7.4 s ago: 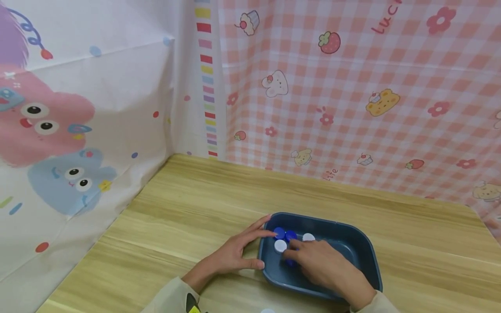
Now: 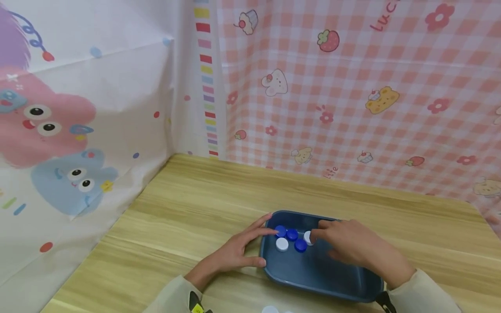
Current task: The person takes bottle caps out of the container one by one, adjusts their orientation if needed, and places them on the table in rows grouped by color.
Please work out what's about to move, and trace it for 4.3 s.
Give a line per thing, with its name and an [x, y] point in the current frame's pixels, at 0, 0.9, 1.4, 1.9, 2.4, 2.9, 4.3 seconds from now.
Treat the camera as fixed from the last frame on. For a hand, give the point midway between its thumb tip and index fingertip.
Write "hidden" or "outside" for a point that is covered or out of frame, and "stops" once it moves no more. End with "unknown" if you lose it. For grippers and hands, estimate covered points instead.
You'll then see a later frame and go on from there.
white bottle cap: [308, 237] [310, 238] [312, 243] [313, 244] [315, 240] [324, 242] [348, 298]
right hand: [316, 246] [307, 236] [306, 239] [307, 240] [309, 239] [318, 242] [333, 300]

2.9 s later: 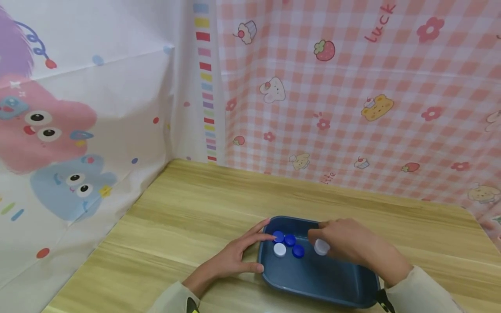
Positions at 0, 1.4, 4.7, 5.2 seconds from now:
white bottle cap: [322, 247] [345, 303] hidden hidden
right hand: [316, 247] [331, 305] unknown

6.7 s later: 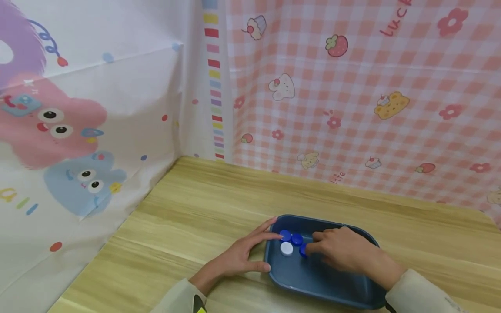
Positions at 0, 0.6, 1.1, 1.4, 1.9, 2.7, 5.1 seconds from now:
blue bottle cap: [304, 250] [304, 250] [306, 251] [308, 252] [310, 250] [337, 263] hidden
right hand: [311, 254] [305, 250] [303, 252] [304, 252] [306, 250] [330, 262] unknown

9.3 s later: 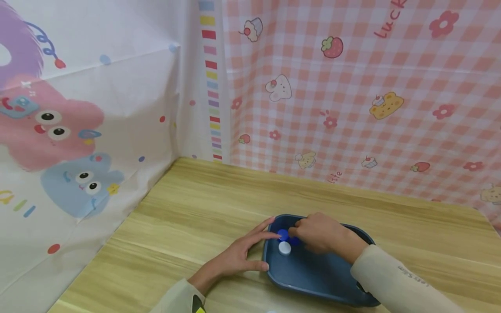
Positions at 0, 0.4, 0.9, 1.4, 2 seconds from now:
blue bottle cap: [295, 240] [296, 241] [300, 244] [300, 244] [309, 246]
right hand: [295, 238] [294, 238] [296, 241] [296, 242] [304, 244]

